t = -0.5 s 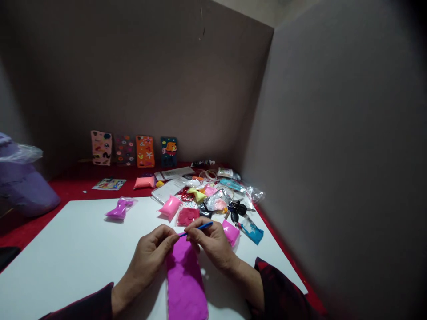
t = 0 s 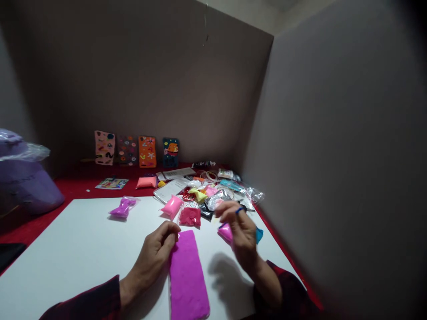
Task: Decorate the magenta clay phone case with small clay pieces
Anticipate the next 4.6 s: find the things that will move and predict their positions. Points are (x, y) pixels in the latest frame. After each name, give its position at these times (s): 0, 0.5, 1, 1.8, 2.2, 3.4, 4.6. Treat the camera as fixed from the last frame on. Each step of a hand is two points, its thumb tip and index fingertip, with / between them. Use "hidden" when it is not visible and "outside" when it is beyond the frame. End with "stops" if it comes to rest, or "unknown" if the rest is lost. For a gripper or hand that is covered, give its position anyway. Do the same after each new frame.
blue sculpting tool: (238, 211) (264, 229) (270, 224) (202, 211) (205, 217) (203, 220) (206, 217)
clear bag of teal clay: (258, 235) (255, 230) (260, 225) (190, 220) (192, 225) stops
left hand: (177, 233)/(180, 239) (181, 233)/(177, 243) (180, 232)/(177, 243) (185, 230)/(187, 228) (185, 237)/(186, 233) (186, 241)/(182, 246) (184, 241)/(178, 239)
right hand: (232, 214)/(223, 226) (254, 235)/(256, 227) (256, 224)/(259, 227) (190, 217)/(194, 222) (193, 222)/(198, 229) (192, 225)/(200, 233) (194, 222)/(199, 229)

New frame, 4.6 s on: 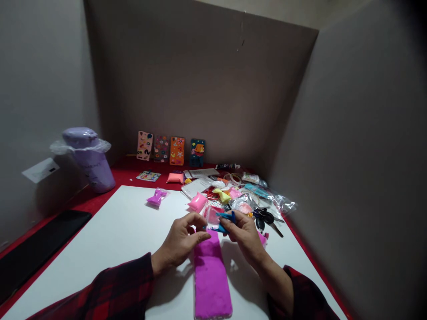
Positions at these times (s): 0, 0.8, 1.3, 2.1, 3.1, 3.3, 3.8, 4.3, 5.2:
blue sculpting tool: (233, 215) (236, 214) (236, 214) (236, 214) (236, 213) (237, 213) (237, 213) (241, 211) (238, 213)
clear bag of teal clay: (220, 220) (223, 218) (223, 217) (222, 216) (222, 216) (223, 216) (223, 216) (228, 213) (227, 214)
left hand: (211, 233)/(205, 231) (203, 215)/(201, 227) (204, 216)/(201, 226) (197, 212)/(197, 217) (197, 212)/(196, 215) (196, 211)/(196, 212) (196, 214)/(197, 210) (198, 211)/(196, 214) (197, 219)/(198, 214)
right hand: (221, 218)/(225, 226) (224, 215)/(229, 223) (224, 215)/(230, 223) (224, 214)/(230, 222) (224, 214)/(228, 220) (225, 214)/(229, 221) (225, 214)/(230, 222) (228, 211)/(232, 218) (227, 211)/(231, 220)

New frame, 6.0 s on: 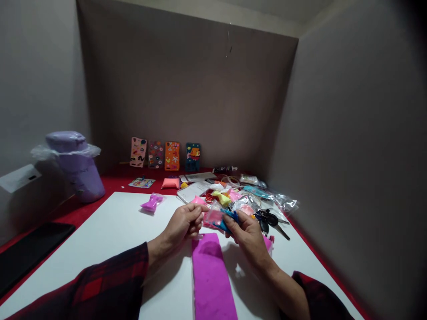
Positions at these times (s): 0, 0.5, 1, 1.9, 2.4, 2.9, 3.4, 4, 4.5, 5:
blue sculpting tool: (235, 216) (234, 218) (233, 224) (231, 224) (233, 220) (240, 215) (239, 216) (217, 227) (221, 232) (223, 233)
clear bag of teal clay: (222, 219) (219, 221) (219, 246) (214, 251) (203, 232) (171, 223) stops
left hand: (208, 205)/(206, 212) (210, 216)/(204, 226) (211, 236)/(203, 243) (211, 226)/(205, 236) (200, 211)/(193, 221) (172, 207)/(170, 209) (189, 207)/(186, 208) (206, 229)/(205, 229) (211, 217)/(206, 230) (216, 224)/(207, 236)
right hand: (224, 215)/(227, 226) (222, 217)/(224, 227) (218, 227)/(221, 234) (217, 226)/(219, 236) (220, 220)/(218, 225) (227, 213)/(227, 225) (227, 215)/(227, 226) (213, 227)/(208, 232) (213, 232)/(209, 226) (215, 234)/(212, 233)

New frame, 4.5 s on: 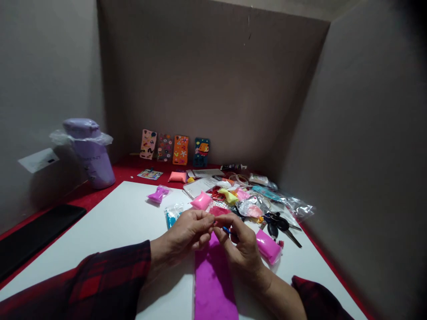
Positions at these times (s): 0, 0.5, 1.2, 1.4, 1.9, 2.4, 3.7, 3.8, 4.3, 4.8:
left hand: (217, 214)/(211, 227) (222, 222)/(212, 234) (218, 223)/(207, 237) (216, 223)/(209, 236) (216, 221)/(209, 241) (217, 225)/(210, 236) (218, 228)/(210, 240) stops
right hand: (219, 230)/(215, 224) (220, 232)/(217, 231) (219, 232)/(214, 232) (219, 233)/(215, 230) (219, 233)/(216, 233) (218, 235)/(217, 236) (217, 239)/(217, 237) (217, 238)/(217, 237) (220, 234)/(219, 239) (219, 234)/(219, 239)

